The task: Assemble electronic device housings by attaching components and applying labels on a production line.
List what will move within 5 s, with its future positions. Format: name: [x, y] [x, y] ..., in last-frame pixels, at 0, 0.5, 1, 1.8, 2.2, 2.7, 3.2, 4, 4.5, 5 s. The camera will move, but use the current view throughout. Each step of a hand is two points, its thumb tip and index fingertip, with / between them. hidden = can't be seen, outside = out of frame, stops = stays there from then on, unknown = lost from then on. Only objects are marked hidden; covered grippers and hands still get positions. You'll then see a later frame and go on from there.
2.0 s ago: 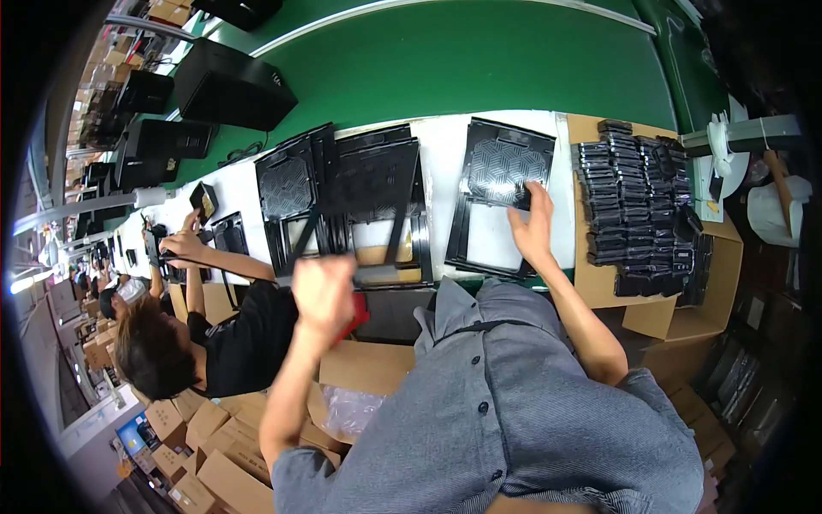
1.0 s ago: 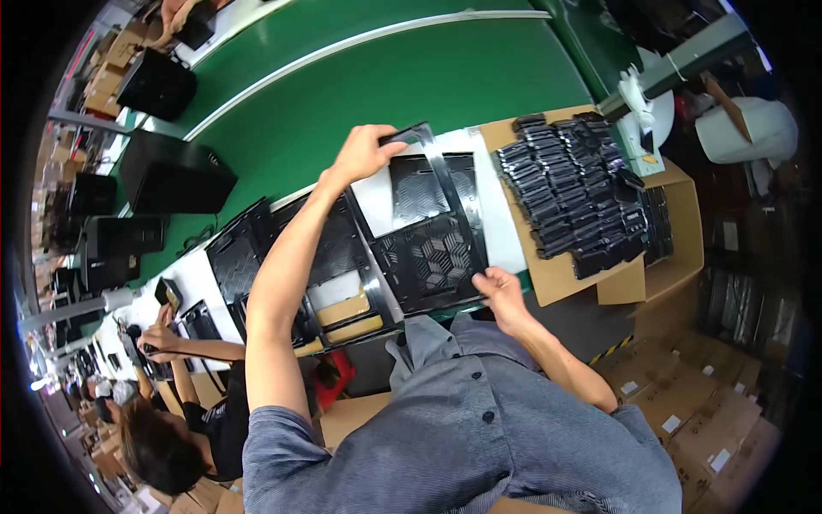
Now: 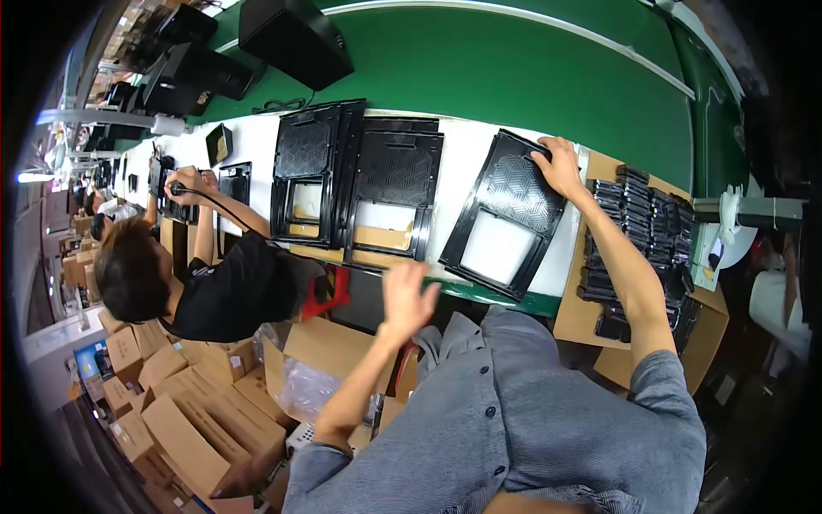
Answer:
black vented panel with window: [392, 197] [406, 204] [510, 212] [514, 217] [517, 215] [513, 209] [409, 191] [382, 186] stops
stack of black vented panels: [505, 221] [505, 221] [505, 221] [514, 223] [515, 219] [512, 214] [408, 197] [379, 190] stops
stack of black vented panels: [312, 177] [312, 177] [312, 177] [312, 177] [312, 177] [312, 177] [312, 177] [312, 177] [312, 177] [296, 172]
left hand: [435, 286]/[429, 271] [404, 279]/[412, 264] [474, 302]/[484, 294] [484, 220]/[457, 200] [481, 224]/[462, 206] [464, 216]/[459, 208] [370, 205]/[357, 192] [355, 228]/[336, 203] [323, 232]/[303, 221] [313, 250]/[317, 253]
right hand: [534, 154]/[540, 142] [460, 184]/[447, 194] [547, 221]/[546, 216] [536, 215]/[553, 217] [529, 213]/[544, 212] [541, 201]/[537, 204] [436, 171]/[447, 171] [388, 183]/[418, 171] [432, 135]/[442, 126] [307, 94]/[327, 95]

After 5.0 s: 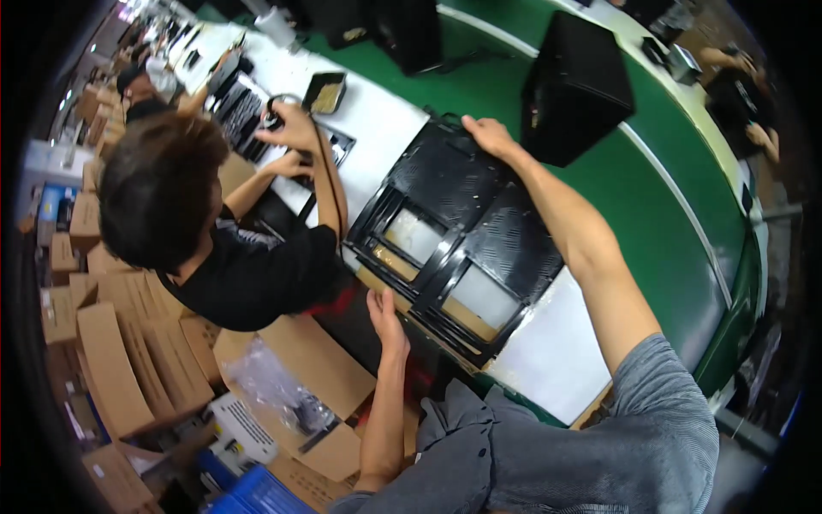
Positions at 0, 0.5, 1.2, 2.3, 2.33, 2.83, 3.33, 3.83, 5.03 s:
black vented panel with window: [495, 272] [495, 272] [495, 272] [495, 272] [495, 272] [495, 272] [495, 272] [495, 272] [540, 273]
stack of black vented panels: [424, 206] [417, 224] [410, 242] [428, 235] stops
black device housing with power cord: [575, 90] [575, 90] [575, 90] [575, 90] [575, 90] [686, 127] [716, 270] [606, 364] [595, 365]
left hand: [384, 289]/[375, 284] [387, 282]/[373, 274] [375, 306]/[362, 299] [557, 57]/[607, 58] [558, 49]/[605, 56] [649, 36]/[685, 53] unknown
right hand: [462, 119]/[472, 131] [448, 145]/[458, 158] [431, 158]/[438, 171] [549, 382]/[549, 375] [545, 392]/[545, 387] [534, 390]/[534, 384] [672, 329]/[663, 308] [631, 390]/[635, 380] [607, 385]/[626, 376]

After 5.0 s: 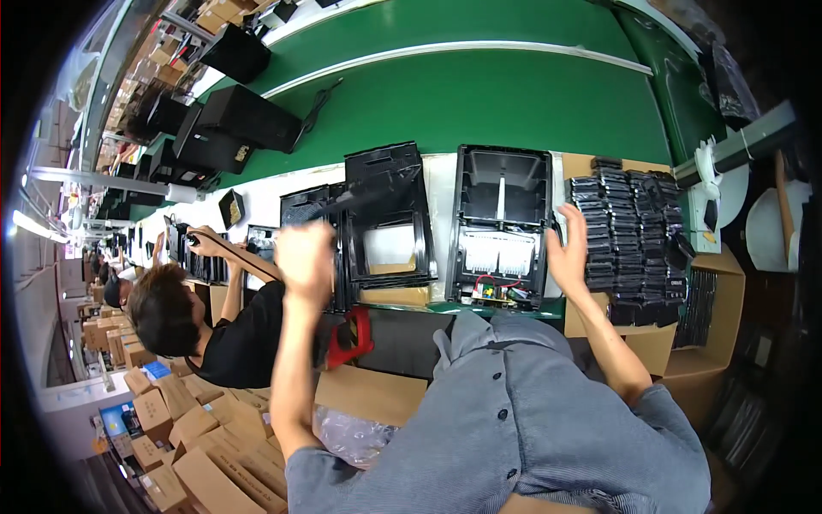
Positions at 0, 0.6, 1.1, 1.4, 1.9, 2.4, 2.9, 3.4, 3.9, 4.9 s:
black vented panel with window: [366, 199] [484, 210] [492, 225] [491, 223] [498, 227] [487, 218] [473, 214] [521, 179] [557, 181] [557, 181]
black device housing with power cord: [501, 229] [501, 229] [501, 229] [501, 229] [501, 229] [501, 229] [492, 224] [501, 213] [500, 204] [500, 204]
small black OWAAE control panel: hidden hidden hidden hidden hidden hidden hidden [588, 295] [622, 311] [593, 283]
left hand: [324, 243]/[328, 232] [481, 104]/[470, 90] [517, 151]/[509, 143] [517, 154]/[510, 147] [505, 161]/[494, 147] [502, 164]/[507, 141] [475, 310]/[468, 298] [473, 171]/[444, 157] [571, 258]/[569, 254] [586, 274]/[588, 269]
right hand: [548, 233]/[557, 210] [523, 294]/[512, 305] [517, 298]/[498, 309] [520, 300]/[497, 314] [447, 296]/[458, 254] [490, 300]/[508, 268] [580, 292]/[573, 293] [590, 298]/[584, 302] [638, 321]/[626, 327] [629, 275]/[626, 277]

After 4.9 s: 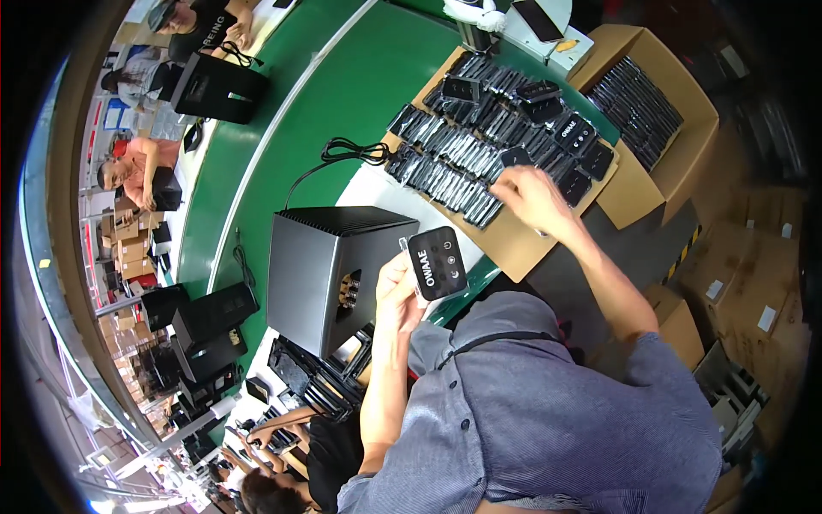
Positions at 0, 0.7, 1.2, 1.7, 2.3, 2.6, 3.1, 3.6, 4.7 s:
small black OWAAE control panel: [437, 263] [435, 280] [428, 283] [409, 268] [417, 275] [432, 269] [404, 270] [367, 275] [362, 275]
left hand: [413, 272]/[426, 254] [411, 285]/[420, 285] [417, 295]/[418, 298] [410, 280]/[409, 284] [389, 302]/[383, 288] [278, 270]/[269, 265] [286, 288]/[296, 287] [306, 289]/[294, 272] [314, 287]/[290, 267]
right hand: [499, 191]/[504, 192] [456, 262]/[460, 257] [448, 271]/[442, 271] [422, 272]/[429, 271] [427, 274]/[434, 279] [444, 264]/[449, 272] [403, 269]/[415, 274] [370, 276]/[384, 277] [362, 281]/[381, 274]

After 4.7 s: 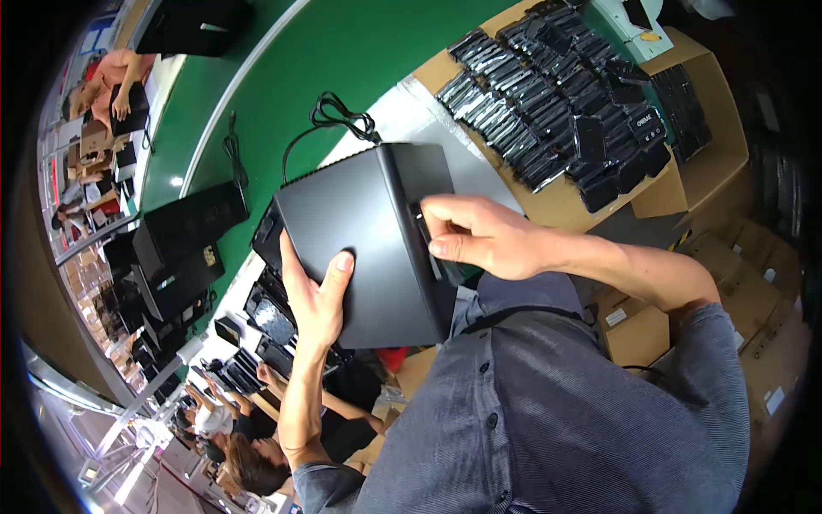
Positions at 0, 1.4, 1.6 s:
black device housing with power cord: [366, 244] [435, 197] [429, 189]
left hand: [352, 250]/[306, 213] [376, 233]/[309, 187] [383, 227]/[316, 188]
right hand: [430, 250]/[455, 242] [522, 123]/[444, 105] [519, 107]/[454, 91]

